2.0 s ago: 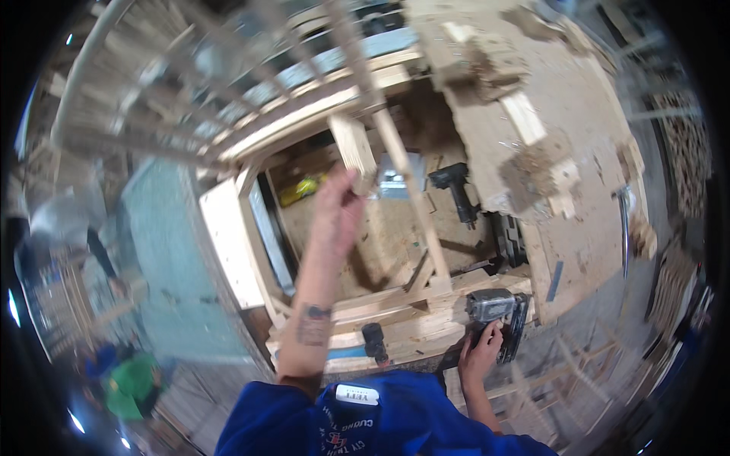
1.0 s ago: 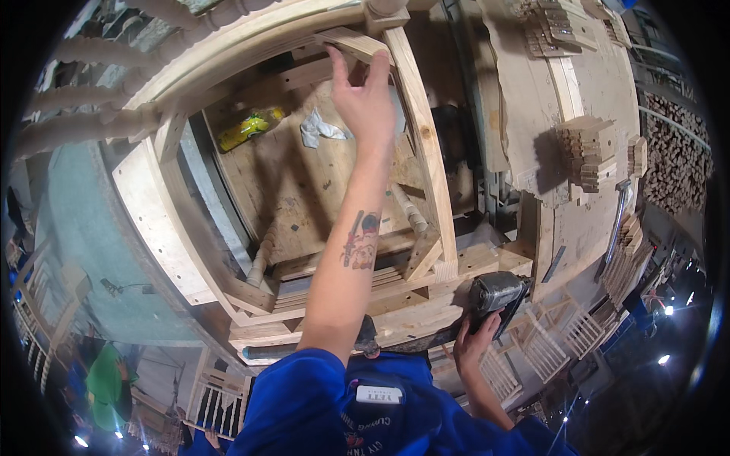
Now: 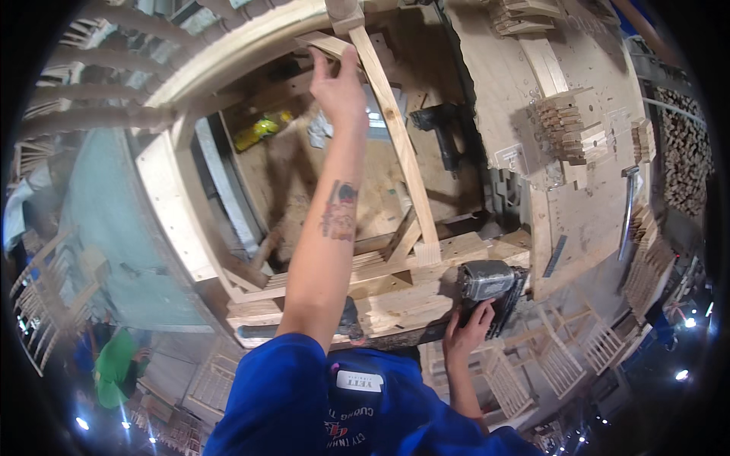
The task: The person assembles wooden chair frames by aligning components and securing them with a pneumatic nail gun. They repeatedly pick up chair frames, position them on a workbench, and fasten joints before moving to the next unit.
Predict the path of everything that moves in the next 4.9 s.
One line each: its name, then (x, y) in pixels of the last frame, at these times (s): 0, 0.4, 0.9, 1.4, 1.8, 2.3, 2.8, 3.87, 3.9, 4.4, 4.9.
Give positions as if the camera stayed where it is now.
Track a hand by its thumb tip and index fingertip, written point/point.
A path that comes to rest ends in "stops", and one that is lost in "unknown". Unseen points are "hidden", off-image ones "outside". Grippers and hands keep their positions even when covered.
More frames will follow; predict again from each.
small wooden corner brace block: (331, 47) (327, 44) (349, 48) (374, 47) (388, 50) hidden hidden (338, 56) (338, 56) hidden hidden
grey pneumatic nail gun with orange hose: (490, 291) (490, 291) (490, 294) (384, 143) (413, 117) (381, 91) (386, 77) (511, 272) stops
wooden spindle-back chair frame: (279, 114) (279, 114) (279, 114) (279, 114) (279, 114) (279, 114) (279, 114) (279, 114) (279, 114) (279, 114) (295, 92)
left hand: (352, 49)/(325, 39) (350, 46)/(326, 43) (336, 41)/(328, 49) (365, 33)/(354, 40) (376, 36)/(361, 44) (295, 79)/(318, 101) (295, 77)/(314, 87) (236, 224)/(199, 210) (243, 225)/(207, 210) (249, 212)/(209, 195) (275, 225)/(236, 201)
right hand: (457, 311)/(489, 296) (461, 311)/(493, 296) (470, 308)/(503, 293) (375, 186)/(365, 145) (382, 139)/(377, 102) (332, 118)/(330, 83) (331, 106)/(333, 88) (390, 142)/(409, 130) (392, 142)/(410, 132) (423, 126)/(444, 106) (453, 111)/(469, 88)

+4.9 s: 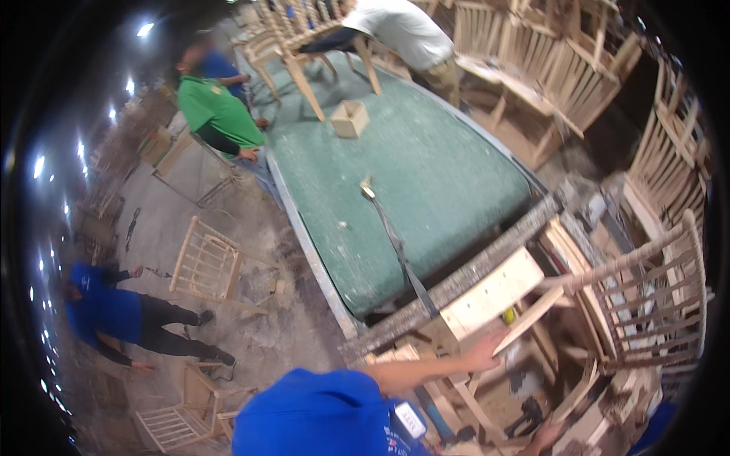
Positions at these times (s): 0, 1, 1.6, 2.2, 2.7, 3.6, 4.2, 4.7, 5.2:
wooden spindle-back chair frame: (565, 342) (625, 366) (375, 115) (372, 101) hidden hidden (300, 188) stops
left hand: (499, 361)/(512, 330) (533, 381)/(544, 353) (273, 64)/(279, 54) (304, 107)/(303, 108) (389, 400)/(413, 376) unknown

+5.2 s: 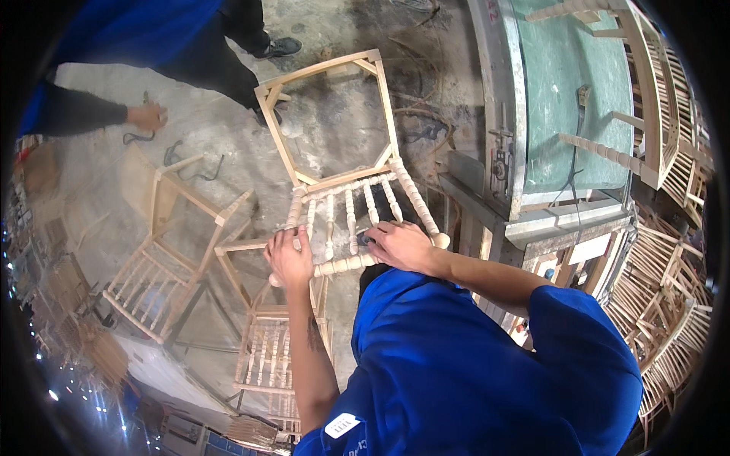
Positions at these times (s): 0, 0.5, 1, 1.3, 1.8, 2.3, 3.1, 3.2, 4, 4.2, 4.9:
wooden spindle-back chair frame: (342, 177) (341, 178) (336, 181) (336, 181) (341, 178) (347, 180) (287, 175) (287, 213) (244, 419) (237, 430) outside
left hand: (301, 230)/(293, 230) (303, 233)/(300, 236) (309, 234)/(308, 244) (307, 233)/(308, 244) (305, 234)/(305, 245) (279, 251)/(284, 264) (373, 306)/(371, 300) (388, 305)/(386, 297) (300, 384)/(273, 380) outside outside
right hand: (374, 246)/(373, 234) (381, 244)/(380, 234) (388, 242)/(386, 227) (388, 241)/(389, 226) (383, 247)/(385, 234) (367, 270)/(362, 249) (243, 235)/(230, 210) (206, 303)/(200, 279) unknown

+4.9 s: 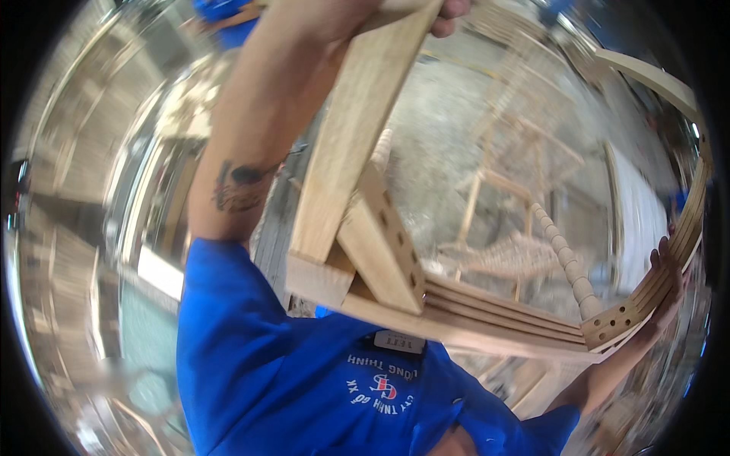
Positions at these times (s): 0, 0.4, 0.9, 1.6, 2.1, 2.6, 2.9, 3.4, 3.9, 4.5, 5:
wooden spindle-back chair frame: (502, 171) (170, 86) (114, 180) (120, 191) (159, 210) (169, 222) (183, 232) (190, 235) (188, 235) (183, 236) (181, 238)
right hand: (674, 256)/(682, 229) outside (142, 79)/(134, 82) (144, 126)/(140, 124) (192, 168)/(185, 163) (196, 141)/(205, 149) (193, 159)/(204, 153) (189, 161)/(202, 153) (189, 161)/(202, 156) (189, 158)/(197, 157) (187, 160)/(192, 157)

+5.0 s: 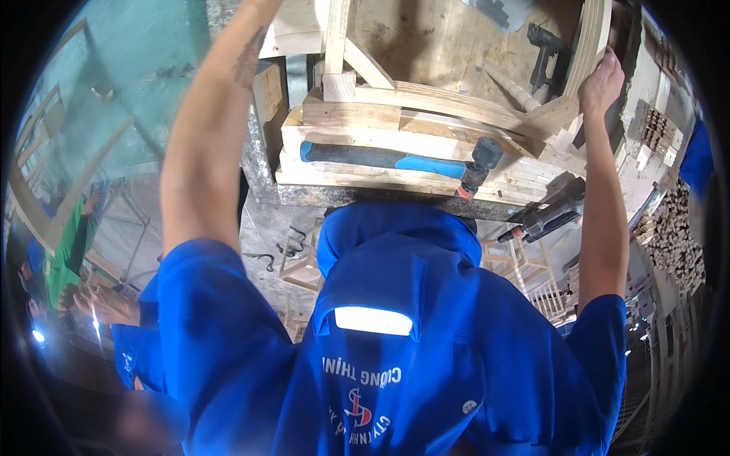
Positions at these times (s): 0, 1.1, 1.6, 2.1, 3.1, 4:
grey pneumatic nail gun with orange hose: (554, 211) (554, 211) (554, 211) (554, 211) (399, 75) (397, 122)
wooden spindle-back chair frame: (462, 34) (519, 57) stops
blue-handled rubber mallet: (405, 161) (690, 237) (426, 109) (354, 145) (416, 185) (416, 185)
left hand: outside (368, 233)/(363, 212) (303, 240)/(282, 227) (375, 199)/(368, 180) (355, 91)/(334, 13) (335, 159)/(325, 134)
right hand: (613, 64)/(610, 56) (603, 148)/(622, 133) (421, 133)/(432, 126) (543, 222)/(565, 222) (522, 34)/(490, 39) (409, 122)/(407, 138)

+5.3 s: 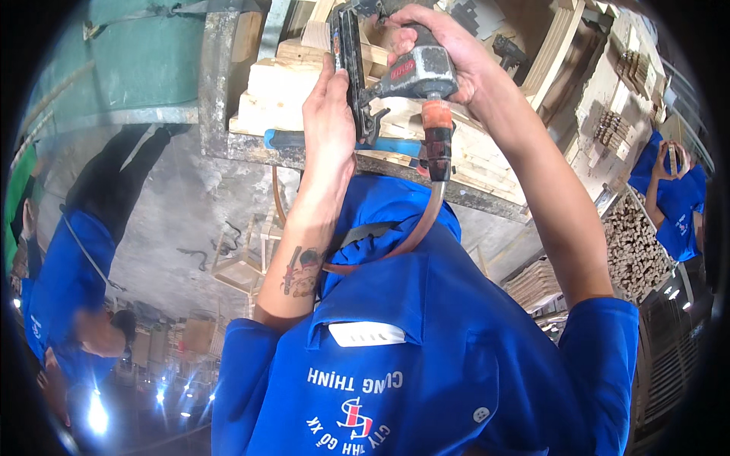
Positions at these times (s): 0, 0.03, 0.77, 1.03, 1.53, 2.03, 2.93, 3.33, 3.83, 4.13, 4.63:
grey pneumatic nail gun with orange hose: (394, 66) (392, 65) (538, 197) (517, 183) (513, 177) (513, 177) (513, 177) (513, 177) (513, 177) hidden hidden
wooden spindle-back chair frame: (496, 23) (496, 23) (496, 23) (496, 23) outside (472, 1) outside (500, 3) (534, 9) hidden hidden
left hand: (341, 71)/(332, 62) (340, 70)/(331, 61) (440, 56)/(431, 43) outside outside outside outside outside outside unknown
right hand: (393, 15)/(409, 26) (393, 14)/(409, 25) (541, 185)/(546, 193) (518, 168)/(527, 192) (535, 52)/(558, 60) (537, 51)/(549, 59) (537, 51)/(550, 62) (551, 70)/(561, 75) (592, 83)/(581, 73) (650, 161)/(641, 142) unknown

